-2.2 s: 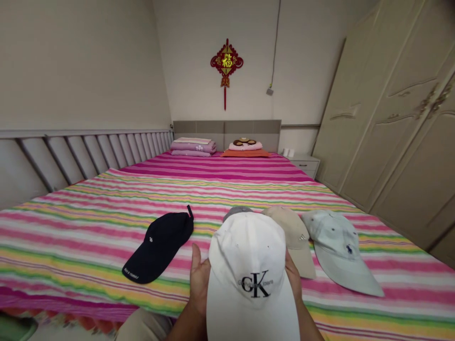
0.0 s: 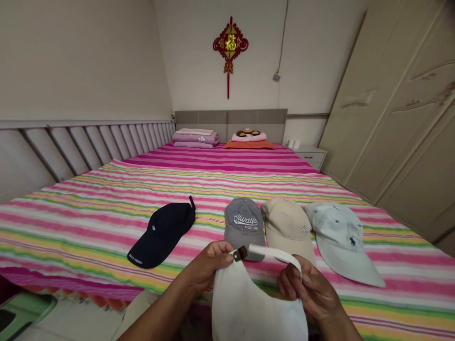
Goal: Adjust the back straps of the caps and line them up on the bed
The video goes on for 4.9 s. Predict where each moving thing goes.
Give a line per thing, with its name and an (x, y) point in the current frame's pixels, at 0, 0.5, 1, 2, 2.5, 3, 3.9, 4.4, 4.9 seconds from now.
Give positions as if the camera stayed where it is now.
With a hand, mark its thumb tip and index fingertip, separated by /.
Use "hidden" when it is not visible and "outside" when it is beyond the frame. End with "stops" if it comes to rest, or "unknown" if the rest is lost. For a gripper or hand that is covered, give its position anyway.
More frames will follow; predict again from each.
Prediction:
white CK cap: (256, 308) (258, 316) (258, 318) (256, 322) (256, 323) (256, 325) (259, 325) (259, 330) (258, 333)
left hand: (233, 258)/(233, 257) (246, 267)/(251, 254) (255, 279)/(256, 259) (241, 265)/(242, 252) (244, 274)/(247, 258) (243, 272)/(244, 259) (244, 277)/(244, 262) (248, 280)/(247, 266) (247, 291)/(247, 270)
right hand: (304, 274)/(296, 277) (274, 269)/(274, 267) (256, 264)/(262, 267) (265, 263)/(271, 277) (258, 266)/(264, 280) (259, 262)/(264, 275) (263, 267)/(270, 276) (253, 268)/(262, 276) (250, 270)/(259, 277)

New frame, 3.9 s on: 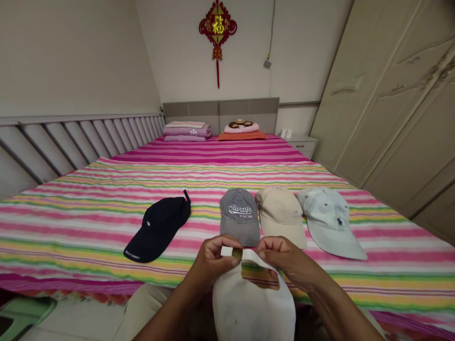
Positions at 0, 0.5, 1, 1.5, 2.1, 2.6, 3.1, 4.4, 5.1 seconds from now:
white CK cap: (254, 303) (254, 307) (253, 310) (251, 315) (246, 298) (227, 276) (224, 267) (200, 230) (196, 202)
dark navy cap: (159, 226) (159, 226) (159, 226) (159, 226) (159, 226) (159, 226) (159, 226) (151, 232) (127, 234)
left hand: (238, 262)/(239, 248) (242, 264)/(241, 252) (242, 274)/(242, 255) (237, 266)/(239, 266) (195, 241)/(212, 242) unknown
right hand: (256, 251)/(264, 259) (247, 253)/(256, 259) (244, 255)/(253, 260) (248, 242)/(251, 261) (258, 238)/(260, 248) (264, 245)/(244, 247) (248, 231)/(228, 240) (217, 259)/(212, 253) (198, 217)/(203, 217)

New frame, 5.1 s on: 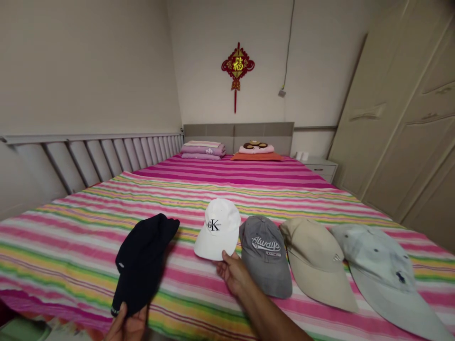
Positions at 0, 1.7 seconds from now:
white CK cap: (218, 229) (220, 242)
right hand: (220, 248)/(223, 247) (230, 280)/(237, 272)

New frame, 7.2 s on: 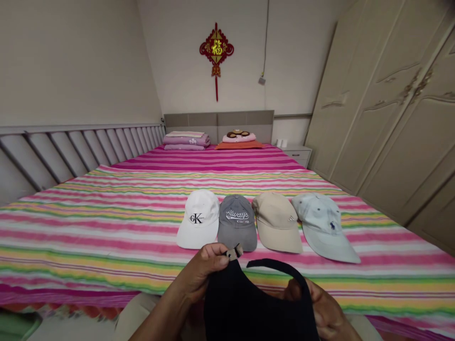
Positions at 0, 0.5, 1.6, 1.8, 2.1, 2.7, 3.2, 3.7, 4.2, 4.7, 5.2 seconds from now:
dark navy cap: (256, 305) (258, 310) (267, 318) (267, 319) (265, 315) (263, 316) (264, 320) (266, 321) (265, 322) (265, 323) (262, 320)
left hand: (229, 261)/(231, 258) (239, 266)/(246, 251) (263, 273)/(261, 259) (264, 272)/(260, 259) (248, 255)/(248, 249) (248, 257)/(246, 250) (251, 264)/(249, 253) (252, 269)/(251, 255) (251, 268)/(252, 255) (251, 266)/(250, 255) (244, 260)/(243, 253)
right hand: (317, 320)/(303, 313) (301, 276)/(296, 292) (263, 260)/(267, 269) (264, 257)/(268, 269) (272, 248)/(274, 264) (269, 257)/(272, 272) (265, 258)/(271, 274) (263, 260)/(264, 271) (260, 260)/(264, 271) (264, 267)/(267, 261) (264, 263)/(265, 276)

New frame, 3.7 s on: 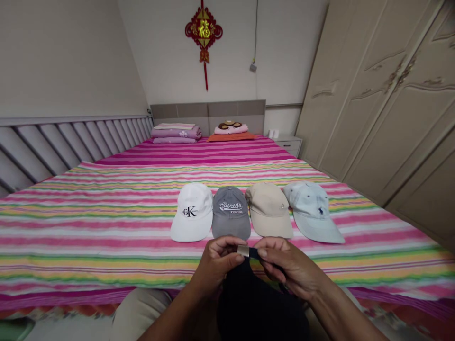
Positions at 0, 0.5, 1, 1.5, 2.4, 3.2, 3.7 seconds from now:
dark navy cap: (259, 305) (258, 305) (258, 306) (255, 304) (255, 308) (253, 314) (253, 318)
left hand: (245, 257)/(244, 244) (244, 256)/(245, 244) (244, 254)/(243, 244) (237, 249)/(236, 242) (242, 258)/(241, 247) (240, 252)/(243, 256) (245, 270)/(245, 269)
right hand: (256, 248)/(257, 258) (253, 248)/(257, 258) (257, 254)/(260, 248) (257, 251)/(258, 262) (247, 254)/(254, 264) (245, 256)/(253, 265) (252, 265)/(255, 258)

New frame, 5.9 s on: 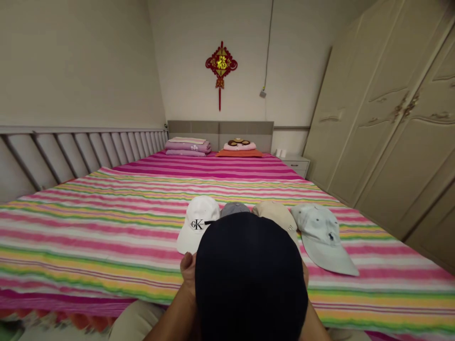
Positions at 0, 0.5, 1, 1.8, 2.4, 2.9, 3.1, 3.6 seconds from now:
dark navy cap: (251, 277) (231, 267) (226, 271) (232, 272) (235, 273) (191, 269) (166, 260) (155, 220)
left hand: (193, 255)/(205, 245) (196, 234)/(204, 224) (196, 243)/(203, 234) (195, 249)/(191, 241) (198, 322)/(212, 291) (156, 308)/(158, 293) (136, 287)/(131, 267) (134, 240)/(137, 227)
right hand: (285, 247)/(272, 247) (276, 251)/(258, 255) (261, 245)/(245, 249) (274, 247)/(254, 250) (263, 246)/(248, 252) (249, 257)/(224, 254) (255, 264)/(236, 261) unknown

